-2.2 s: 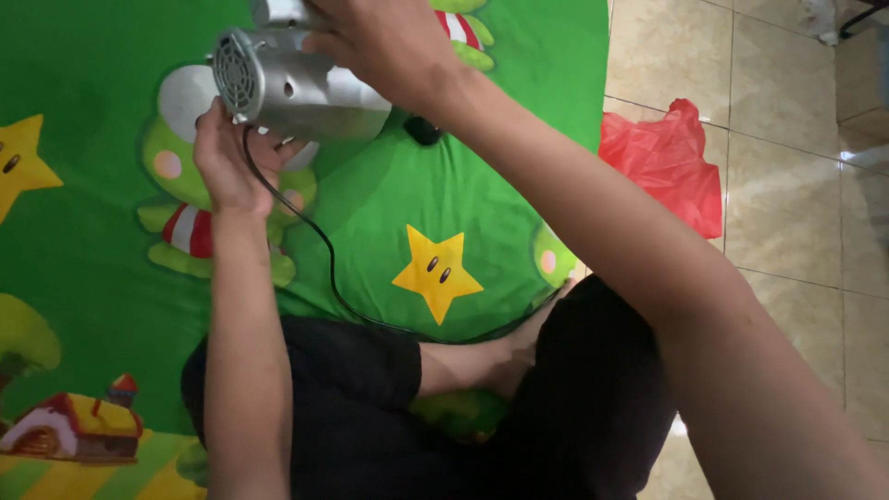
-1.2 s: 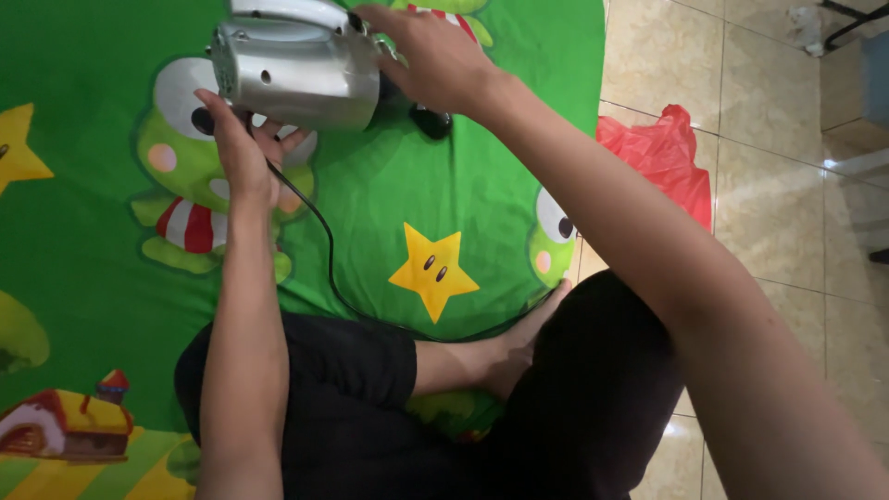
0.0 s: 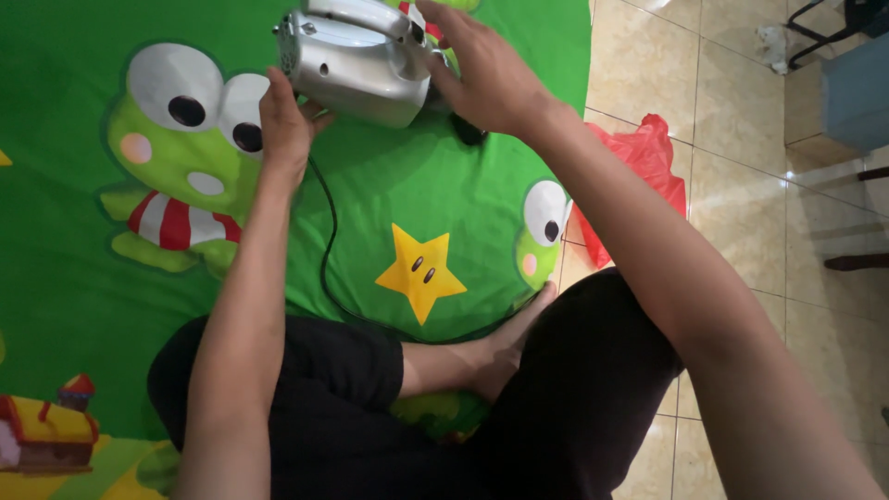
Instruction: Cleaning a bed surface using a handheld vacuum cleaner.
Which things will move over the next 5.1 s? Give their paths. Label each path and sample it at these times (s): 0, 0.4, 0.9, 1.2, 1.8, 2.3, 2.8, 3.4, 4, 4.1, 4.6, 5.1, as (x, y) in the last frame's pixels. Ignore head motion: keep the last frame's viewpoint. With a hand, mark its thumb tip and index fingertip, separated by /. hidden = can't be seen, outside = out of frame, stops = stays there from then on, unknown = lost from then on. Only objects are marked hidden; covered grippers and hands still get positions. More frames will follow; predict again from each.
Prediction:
silver and black handheld vacuum cleaner: (378, 72) (394, 77) (420, 91) (428, 95) (442, 94) (471, 103) (500, 104) (538, 111) (544, 125) (541, 126) (379, 220) (362, 232)
left hand: (271, 73)/(308, 62) (292, 81)/(327, 73) (334, 95)/(360, 76) (349, 100)/(368, 80) (366, 115)/(359, 72) (394, 142)/(362, 106) (399, 147)/(374, 119) (408, 156)/(389, 134) (402, 162)/(390, 139) (393, 156)/(385, 137) (340, 139)/(338, 133) (337, 148)/(329, 164)
right hand: (428, 64)/outside (421, 72)/(415, 4) (392, 62)/(402, 6) (395, 50)/(407, 14) (412, 45)/(434, 25) (433, 64)/(464, 47) (467, 65)/(493, 53) (509, 73)/(538, 71) (465, 128)/(486, 131) (447, 145)/(483, 144) (370, 344)/(392, 297) (342, 362)/(366, 309)

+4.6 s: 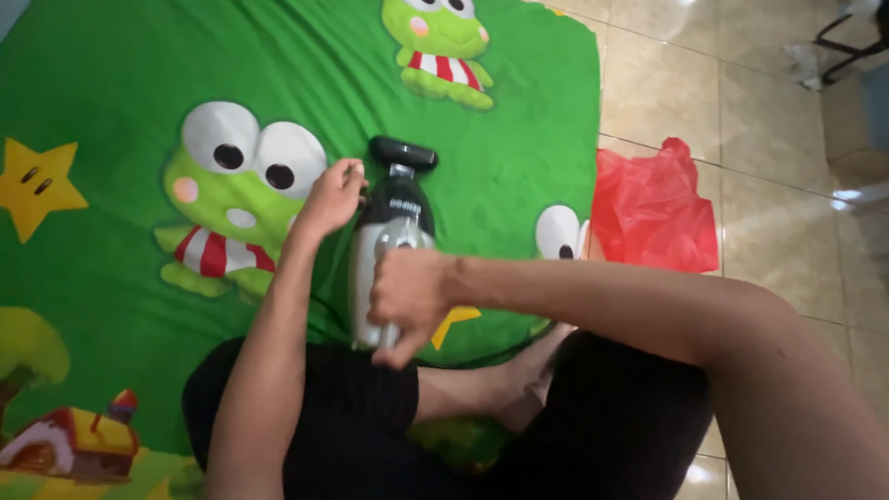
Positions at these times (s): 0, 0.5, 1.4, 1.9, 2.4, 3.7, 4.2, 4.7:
silver and black handheld vacuum cleaner: (393, 242) (377, 254) (384, 179) (385, 153) (387, 141) (381, 100) (386, 97) (400, 95)
left hand: (360, 168)/(358, 162) (357, 177)/(350, 191) (330, 168)/(349, 195) (297, 148)/(323, 169) (298, 148)/(326, 187) (295, 131)/(277, 110) (316, 159)/(289, 122) (327, 167)/(290, 116)
right hand: (385, 360)/(407, 315) (358, 377)/(381, 327) (322, 253)/(361, 227) (316, 204)/(354, 185) (301, 169)/(344, 160) (270, 116)/(312, 81) (264, 93)/(317, 78) (284, 70)/(332, 65)

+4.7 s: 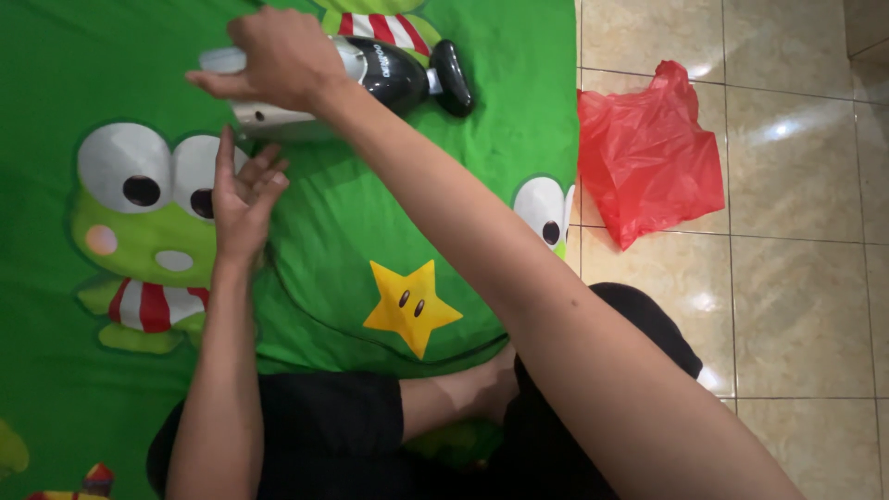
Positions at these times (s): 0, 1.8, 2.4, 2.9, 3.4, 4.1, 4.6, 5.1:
silver and black handheld vacuum cleaner: (342, 81) hidden (467, 76) (492, 74) (483, 168) (388, 400) (353, 347) (339, 335)
left hand: (280, 178)/(226, 126) (282, 184)/(266, 159) (284, 183)/(268, 159) (285, 178)/(267, 152) (285, 172)/(266, 148) (292, 202)/(310, 228) (271, 201)/(280, 220) (291, 206)/(292, 199)

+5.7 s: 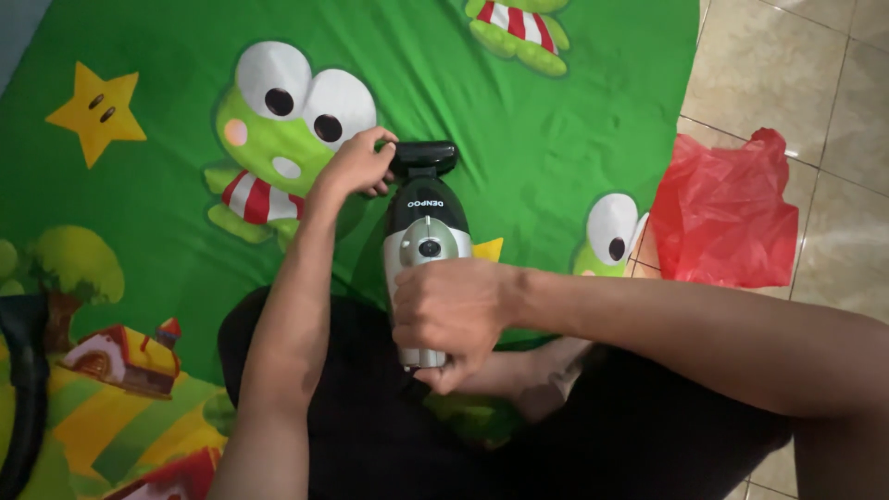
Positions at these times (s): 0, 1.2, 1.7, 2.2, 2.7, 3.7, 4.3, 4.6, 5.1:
silver and black handheld vacuum cleaner: (426, 247) (418, 187) (420, 161) (428, 134) (432, 118) (444, 73) (457, 48) (460, 37) (463, 25)
left hand: (393, 148)/(396, 145) (385, 135)/(388, 142) (375, 127)/(383, 137) (377, 125)/(381, 128) (381, 119)/(385, 119) (393, 117)/(397, 106) (395, 115)/(401, 100) (404, 120)/(406, 94) (426, 132)/(409, 89)
right hand: (434, 375)/(434, 338) (379, 298)/(397, 264) (366, 267)/(384, 230) (374, 236)/(390, 188) (377, 206)/(396, 165) (393, 138)/(414, 97) (404, 100)/(425, 65) (408, 87)/(430, 53) (430, 74)/(448, 26)

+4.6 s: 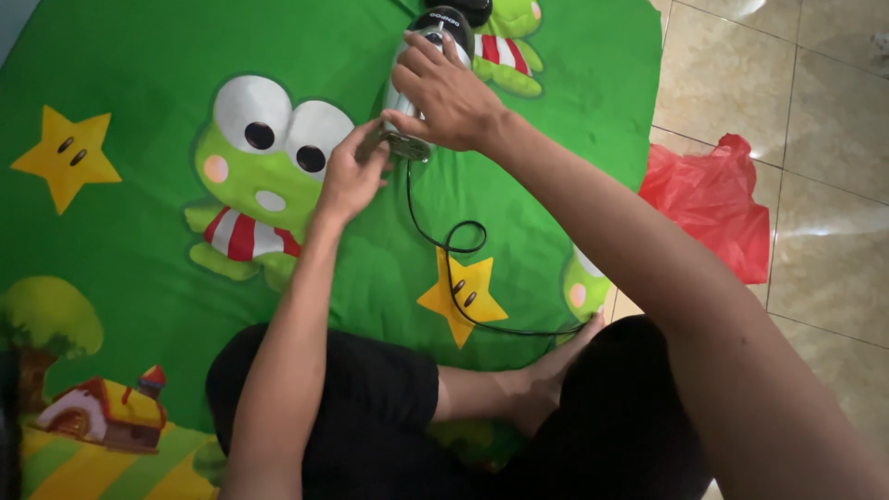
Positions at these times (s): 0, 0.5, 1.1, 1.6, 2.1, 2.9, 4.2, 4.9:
silver and black handheld vacuum cleaner: (433, 64) (435, 51) (443, 38) (460, 8) outside (430, 58) outside outside
left hand: (383, 146)/(384, 120) (406, 156)/(386, 115) (411, 160)/(385, 121) (413, 160)/(389, 121) (417, 164)/(395, 125) (414, 150)/(391, 117) (424, 147)/(408, 120) (428, 152)/(412, 118)
right hand: (386, 116)/(405, 81) (407, 101)/(421, 54) (421, 76)/(428, 29) (448, 52)/outside (459, 38)/outside (459, 126)/(440, 72) outside outside

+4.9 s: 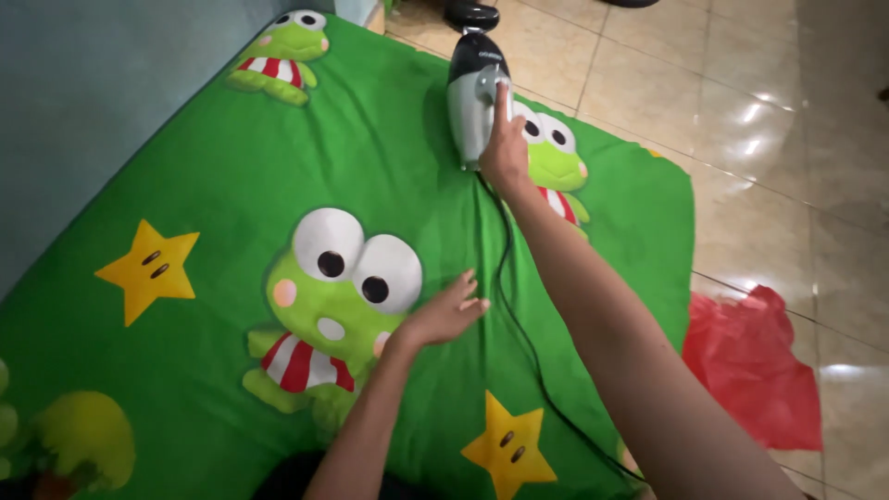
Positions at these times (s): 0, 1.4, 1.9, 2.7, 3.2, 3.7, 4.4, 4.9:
silver and black handheld vacuum cleaner: (478, 92) (564, 371) (407, 328) (259, 305) (292, 302) (322, 305) (367, 305) (390, 335)
left hand: (487, 303)/(469, 268) (499, 339)/(500, 337) (406, 346)/(421, 317) (250, 316)/(284, 287) (283, 318)/(318, 291) (308, 328)/(336, 298) (330, 321)/(348, 304) (304, 294)/(303, 277)
right hand: (499, 149)/(507, 82) (612, 400)/(609, 380) (443, 348)/(476, 341) (242, 292)/(306, 286) (292, 288)/(347, 281) (319, 292)/(377, 293) (372, 295)/(425, 294) (400, 312)/(456, 313)

